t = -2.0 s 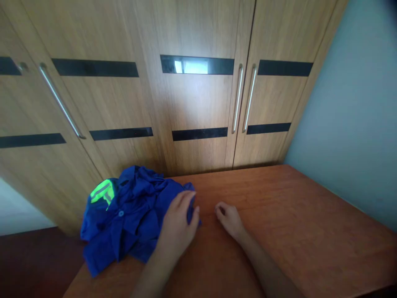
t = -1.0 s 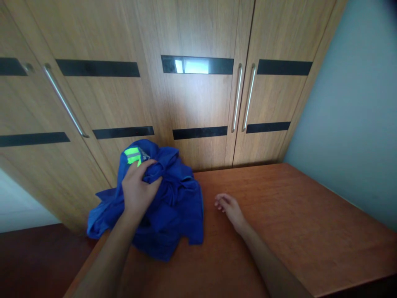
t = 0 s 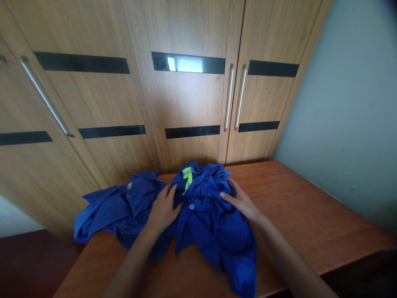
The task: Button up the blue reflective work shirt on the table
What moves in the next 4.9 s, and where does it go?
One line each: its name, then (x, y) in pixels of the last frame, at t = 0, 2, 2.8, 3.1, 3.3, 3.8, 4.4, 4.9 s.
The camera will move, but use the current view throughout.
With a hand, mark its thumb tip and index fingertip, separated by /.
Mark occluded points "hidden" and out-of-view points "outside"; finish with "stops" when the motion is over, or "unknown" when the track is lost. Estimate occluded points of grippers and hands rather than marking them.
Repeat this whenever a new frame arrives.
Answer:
blue reflective work shirt: (212, 217) hidden (213, 208) (213, 217) (212, 223) stops

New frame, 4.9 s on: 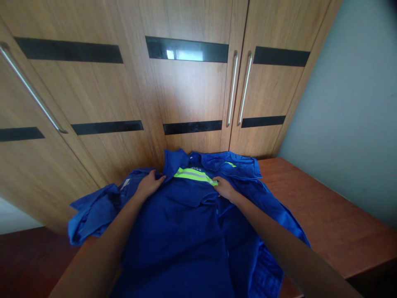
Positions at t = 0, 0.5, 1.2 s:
left hand: (165, 176)/(159, 171) (163, 179)/(166, 177) (201, 214)/(198, 196)
right hand: (215, 188)/(212, 180) (232, 180)/(228, 173) (276, 193)/(273, 184)

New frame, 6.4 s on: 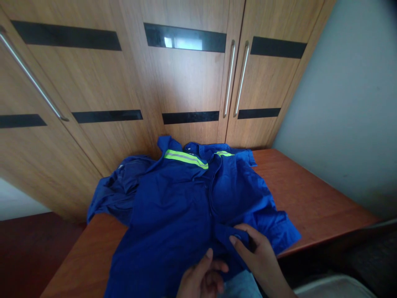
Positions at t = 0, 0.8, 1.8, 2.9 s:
right hand: (232, 237)/(230, 236) (213, 222)/(212, 216) (214, 222)/(208, 222) (210, 223)/(209, 228)

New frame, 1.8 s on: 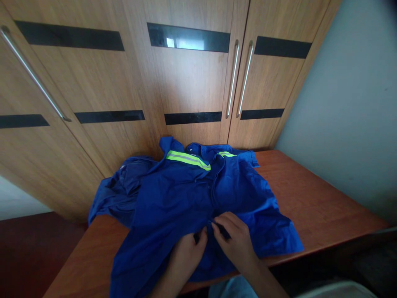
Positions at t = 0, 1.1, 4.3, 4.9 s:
left hand: (206, 229)/(208, 220) (205, 233)/(209, 232) (223, 275)/(231, 277) (208, 198)/(210, 197)
right hand: (217, 225)/(212, 224) (213, 226)/(213, 231) (222, 212)/(216, 207) (229, 190)/(225, 189)

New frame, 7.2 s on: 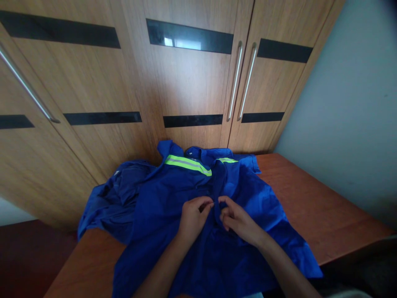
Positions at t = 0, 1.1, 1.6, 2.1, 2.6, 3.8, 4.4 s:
left hand: (212, 204)/(216, 206) (213, 206)/(215, 207) (213, 211)/(216, 212) (215, 217)/(228, 218) (211, 195)/(210, 192) (206, 187)/(209, 188) (207, 188)/(212, 188)
right hand: (221, 218)/(215, 205) (219, 208)/(220, 212) (218, 207)/(219, 212) (219, 197)/(220, 198) (223, 195)/(223, 185) (219, 196)/(211, 180) (218, 188)/(213, 181)

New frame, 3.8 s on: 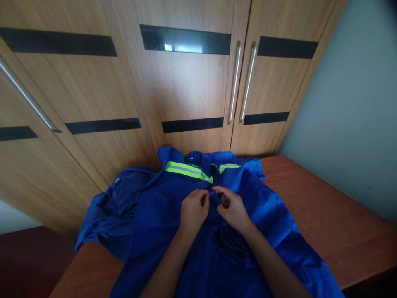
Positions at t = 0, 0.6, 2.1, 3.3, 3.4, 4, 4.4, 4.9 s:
left hand: (206, 196)/(210, 196) (208, 197)/(214, 196) (213, 200)/(215, 199) (204, 192)/(204, 193) (204, 187)/(203, 189) (210, 183)/(206, 179) stops
right hand: (221, 206)/(213, 189) (220, 197)/(214, 189) (217, 195)/(217, 192) (223, 182)/(221, 179) (225, 182)/(223, 178) (218, 188)/(214, 183) (216, 190)/(213, 186) (216, 192)/(211, 188)

